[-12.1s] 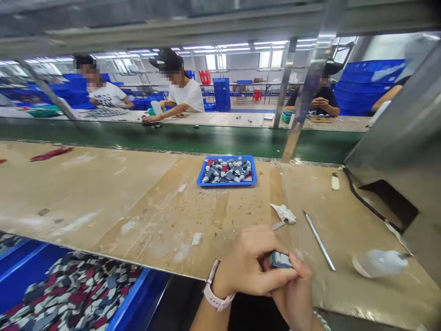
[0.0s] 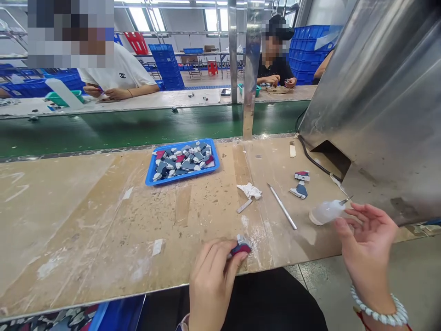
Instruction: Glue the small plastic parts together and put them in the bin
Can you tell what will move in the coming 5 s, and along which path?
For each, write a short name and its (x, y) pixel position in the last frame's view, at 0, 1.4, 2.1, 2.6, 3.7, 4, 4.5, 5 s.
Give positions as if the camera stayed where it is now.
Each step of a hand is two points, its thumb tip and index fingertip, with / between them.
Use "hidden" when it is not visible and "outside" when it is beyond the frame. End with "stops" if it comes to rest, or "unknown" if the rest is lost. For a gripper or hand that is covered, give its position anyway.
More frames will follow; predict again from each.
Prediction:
translucent glue bottle: (327, 212) hidden (291, 245) (308, 242) (295, 238) (290, 239) stops
left hand: (238, 251)/(238, 247) (236, 261)/(247, 258) (238, 264)/(247, 259) (237, 265)/(246, 263) (247, 255)/(250, 260) (244, 251)/(247, 259) (240, 244)/(243, 259) (239, 246)/(245, 258)

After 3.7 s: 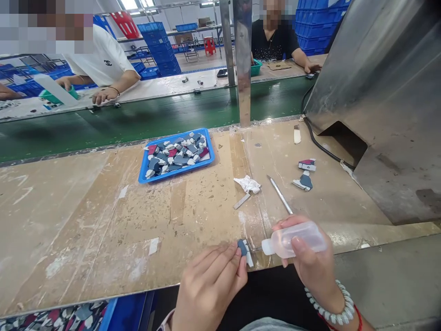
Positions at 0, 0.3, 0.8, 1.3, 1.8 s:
translucent glue bottle: (295, 241) (288, 244) (284, 245) (285, 245) (337, 227)
left hand: (241, 258)/(245, 263) (239, 253)/(242, 262) (234, 245)/(238, 261) (233, 247)/(240, 260) (229, 266)/(233, 245)
right hand: (288, 238)/(281, 229) (274, 246)/(274, 234) (275, 256)/(270, 233) (274, 250)/(271, 233) (349, 227)/(342, 216)

